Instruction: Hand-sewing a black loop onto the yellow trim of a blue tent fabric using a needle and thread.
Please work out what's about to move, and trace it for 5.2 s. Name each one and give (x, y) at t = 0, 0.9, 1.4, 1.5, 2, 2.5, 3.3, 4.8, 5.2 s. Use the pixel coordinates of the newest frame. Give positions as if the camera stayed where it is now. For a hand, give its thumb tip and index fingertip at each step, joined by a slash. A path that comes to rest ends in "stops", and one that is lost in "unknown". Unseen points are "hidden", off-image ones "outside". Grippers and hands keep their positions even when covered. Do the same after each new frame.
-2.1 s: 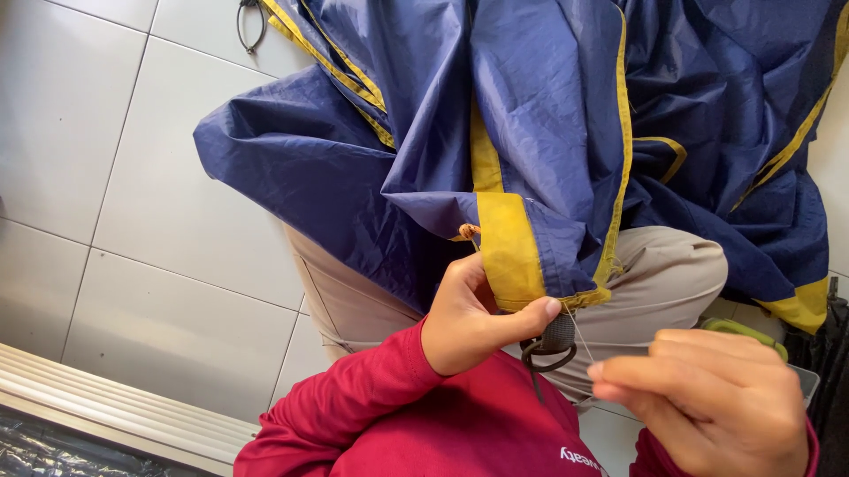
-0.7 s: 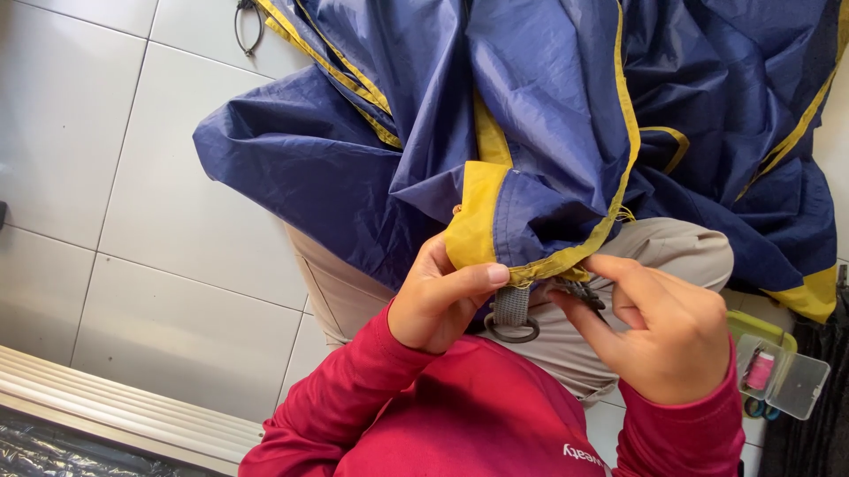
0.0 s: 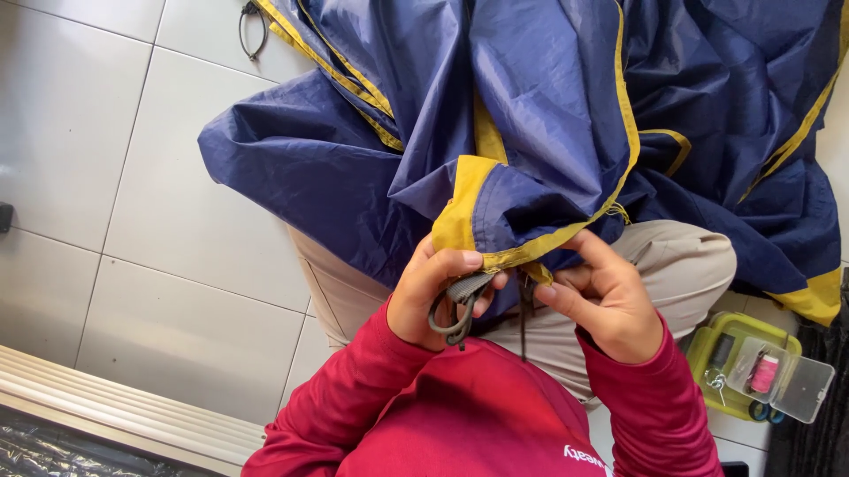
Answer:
blue tent fabric with yellow trim: (535, 133) (539, 131) (540, 131) (542, 131) (537, 133) (537, 134) (537, 135) (533, 144) (526, 150)
black ring loop with grey strap: (455, 302) (458, 289) (454, 278) (460, 279) (470, 279) (463, 271) (504, 300) (519, 343) (546, 357)
left hand: (474, 257)/(473, 240) (488, 252)/(489, 239) (484, 238)/(481, 232) (491, 238)/(486, 231) (491, 243)/(501, 232) (483, 234)/(492, 224) (509, 257)/(517, 231) (525, 306)/(525, 276) (555, 322)/(543, 306)
right hand: (544, 290)/(537, 243) (526, 294)/(528, 281) (538, 307)/(535, 287) (527, 315)/(526, 286) (506, 322)/(509, 283) (523, 334)/(545, 327) (655, 371)/(689, 316) (832, 315)/(824, 282) (700, 332)/(722, 276)

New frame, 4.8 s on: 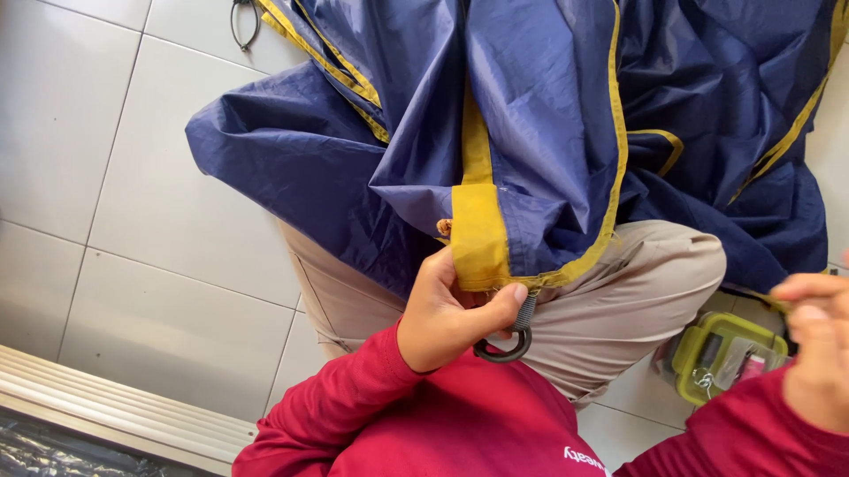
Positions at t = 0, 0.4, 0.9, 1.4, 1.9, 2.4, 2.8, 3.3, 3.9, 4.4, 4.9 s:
blue tent fabric with yellow trim: (525, 136) (518, 142) (537, 131) (538, 139) (537, 140) (533, 139) (530, 144) (529, 147) (529, 155) (535, 152) (542, 143)
sewing needle with thread: hidden hidden (707, 320) (660, 331) (623, 320) (613, 314) (611, 310) (629, 326) (625, 329) (603, 329) hidden
black ring loop with grey strap: (508, 335) (535, 349) (575, 335) (584, 340) (588, 338) (594, 331) (589, 336) (586, 333) (593, 340) (589, 358) (576, 349)
left hand: (515, 298)/(515, 269) (545, 314)/(532, 298) (572, 317)/(571, 298) (580, 321)/(576, 299) (583, 327)/(583, 303) (589, 327)/(588, 301) (584, 322)/(582, 301) (584, 316)/(573, 298) (589, 338)/(578, 305) (580, 354)/(579, 304) (570, 341)/(567, 296)
right hand: (814, 312)/(806, 279) (686, 326)/(708, 271) (671, 349)/(701, 340) (639, 329)/(667, 313) (627, 336)/(667, 330) (621, 332)/(655, 335) (607, 310)/(638, 323) (599, 316)/(634, 309) (628, 341)/(681, 320) (600, 295)/(599, 275) (611, 279)/(610, 269)

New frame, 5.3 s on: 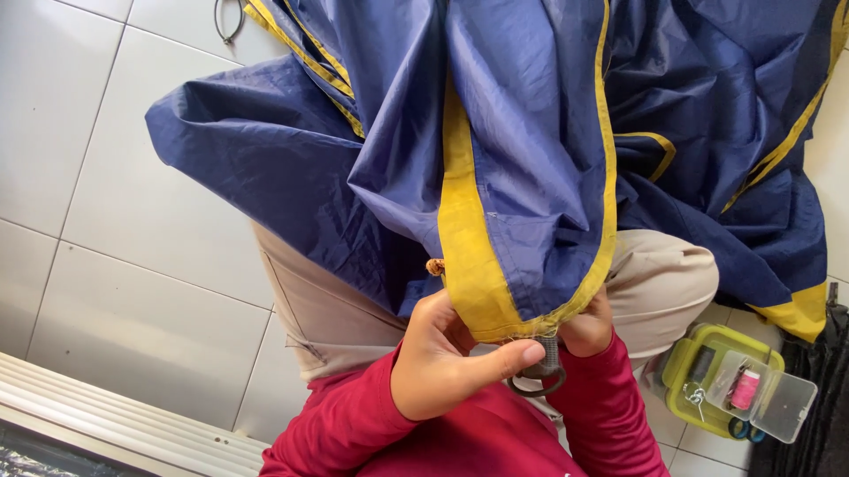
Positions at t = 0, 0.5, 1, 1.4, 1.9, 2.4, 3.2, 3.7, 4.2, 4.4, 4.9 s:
blue tent fabric with yellow trim: (512, 146) (511, 142) (507, 141) (514, 135) (516, 138) (514, 139) (524, 144) (512, 132) (508, 124) stops
black ring loop with grey strap: (539, 372) (528, 368) (525, 370) (526, 373) (524, 380) (531, 386) (527, 395) (535, 362) (530, 369) stops
left hand: (530, 360)/(530, 311) (516, 354)/(517, 294) (515, 364)/(519, 304) (517, 367)/(520, 309) (512, 373)/(511, 310) (519, 384)/(516, 322) (512, 378)/(518, 325) (510, 338)/(524, 313) (507, 337)/(515, 304) (505, 335)/(510, 304) (508, 337)/(516, 306)
right hand: (592, 266)/(590, 263) (624, 228)/(618, 235) (659, 235)/(652, 249) (666, 232)/(659, 240) (667, 230)/(665, 239) (633, 220)/(646, 230) (624, 218)/(635, 228) (590, 300)/(600, 283) (540, 327)/(549, 325) (541, 332)/(542, 326) (523, 337)/(540, 342)

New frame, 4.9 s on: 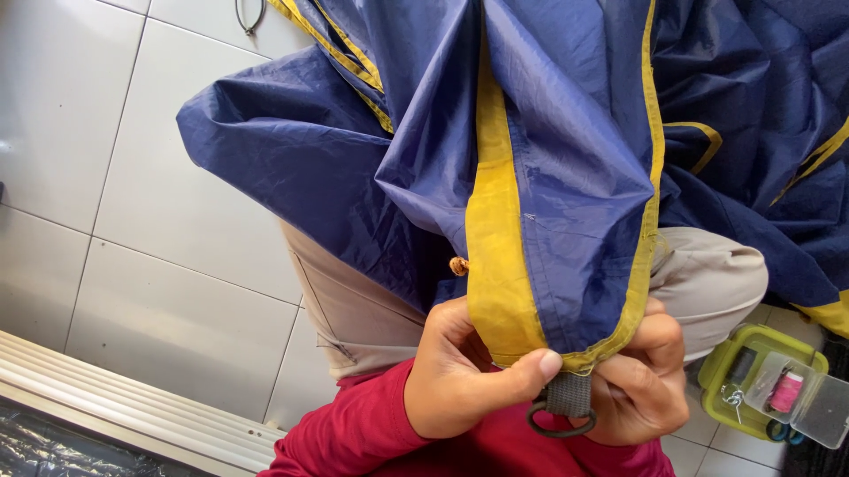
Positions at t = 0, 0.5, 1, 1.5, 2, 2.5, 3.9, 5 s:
blue tent fabric with yellow trim: (549, 140) (547, 142) (550, 146) (551, 145) (550, 145) (560, 148) (569, 143) (571, 144)
black ring loop with grey strap: (565, 405) (567, 428) (567, 438) (568, 439) (564, 432) (573, 438) (580, 427) (578, 421)
left hand: (545, 369)/(553, 336) (547, 380)/(558, 348) (547, 386)/(563, 350) (552, 391)/(570, 350) (542, 381)/(548, 350) (550, 387)/(555, 356) (558, 378)/(568, 345) (551, 375)/(570, 339)
right hand: (556, 359)/(574, 365) (546, 358)/(577, 364) (539, 364)/(572, 370) (536, 369)/(569, 384) (551, 350)/(584, 365) (552, 361)/(579, 368) (547, 371)/(583, 371) (528, 349)/(552, 344)

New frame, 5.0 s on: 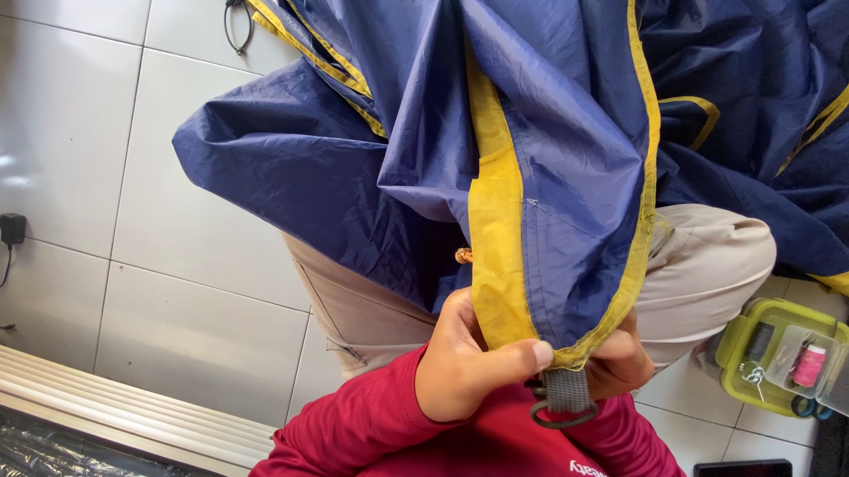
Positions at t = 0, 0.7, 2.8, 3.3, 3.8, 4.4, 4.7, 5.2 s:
blue tent fabric with yellow trim: (543, 129) (534, 125) (542, 124) (544, 123) (531, 117) (521, 119) (513, 120) (510, 123)
sewing needle with thread: hidden hidden hidden hidden hidden (609, 369) (590, 355) (586, 353)
black ring loop with grey strap: (565, 400) (546, 375) (472, 341) (526, 369) (549, 360) (570, 360) (575, 363) (574, 367)
left hand: (538, 356)/(555, 321) (524, 330)/(531, 302) (479, 288)/(481, 244) (510, 326)/(509, 296) (530, 336)/(529, 298) (550, 355)/(543, 321) (555, 359)/(548, 330) (556, 360)/(548, 331)
right hand: (521, 334)/(544, 328) (552, 330)/(578, 332) unknown

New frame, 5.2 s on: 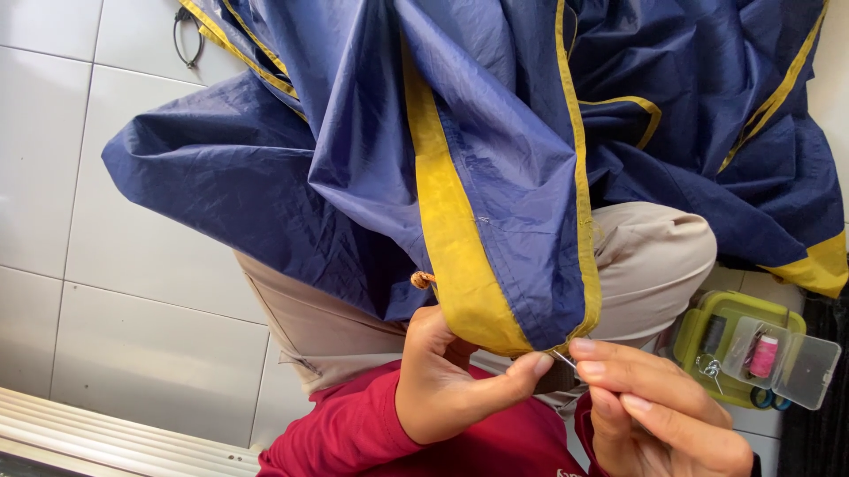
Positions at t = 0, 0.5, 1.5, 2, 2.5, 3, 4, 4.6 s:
blue tent fabric with yellow trim: (479, 133) (478, 133) (465, 136) (448, 134) (452, 134) (473, 129) (503, 141) (496, 153)
sewing needle with thread: (568, 362) (564, 356) (527, 355) (501, 389) (488, 357) hidden hidden (633, 258)
black ring loop with grey strap: (554, 378) (554, 368) (512, 384) (477, 384) (468, 399) (485, 402) (536, 393) (549, 393)
left hand: (536, 370)/(527, 341) (536, 365)/(526, 340) (513, 357)/(502, 340) (474, 362)/(462, 345) (470, 366)/(458, 348) (463, 367)/(466, 326) (508, 355)/(508, 321) (516, 354)/(511, 314)
right hand: (595, 406)/(648, 402) (585, 392)/(615, 388) (526, 361)/(544, 388) (483, 390)/(518, 406) (483, 350)/(489, 376) (550, 325)/(545, 306) (538, 325)/(551, 319) (646, 266)/(655, 270)

